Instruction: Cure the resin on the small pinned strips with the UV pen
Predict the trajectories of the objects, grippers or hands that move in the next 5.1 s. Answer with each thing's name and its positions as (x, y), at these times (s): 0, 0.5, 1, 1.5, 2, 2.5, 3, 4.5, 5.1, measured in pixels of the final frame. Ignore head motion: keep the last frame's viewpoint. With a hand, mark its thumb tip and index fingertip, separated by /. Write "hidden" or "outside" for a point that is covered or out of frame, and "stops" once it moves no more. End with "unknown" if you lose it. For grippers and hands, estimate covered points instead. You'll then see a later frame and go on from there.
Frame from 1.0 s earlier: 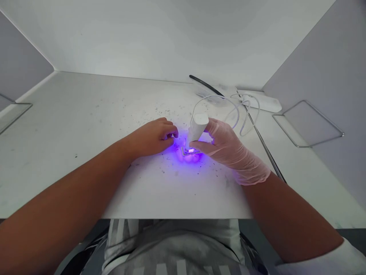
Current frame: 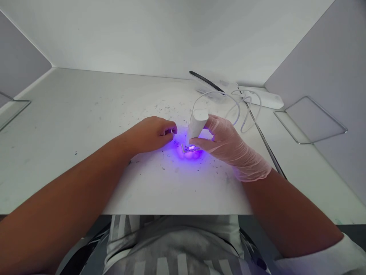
left hand: (169, 136)/(174, 137) (168, 135)/(171, 137) (166, 137)/(171, 134) (167, 136)/(171, 134) (168, 136)/(171, 135) (168, 136)/(171, 134) (168, 136)/(171, 136) (185, 150)/(181, 148) (176, 151)/(173, 149)

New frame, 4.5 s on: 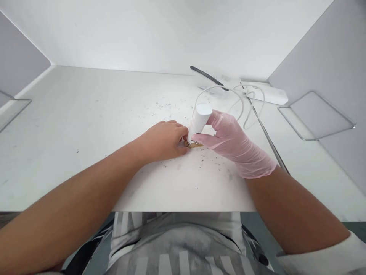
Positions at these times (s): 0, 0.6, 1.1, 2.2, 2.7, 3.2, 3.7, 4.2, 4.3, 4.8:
left hand: (187, 147)/(183, 145) (178, 148)/(175, 146) (178, 148)/(174, 147) stops

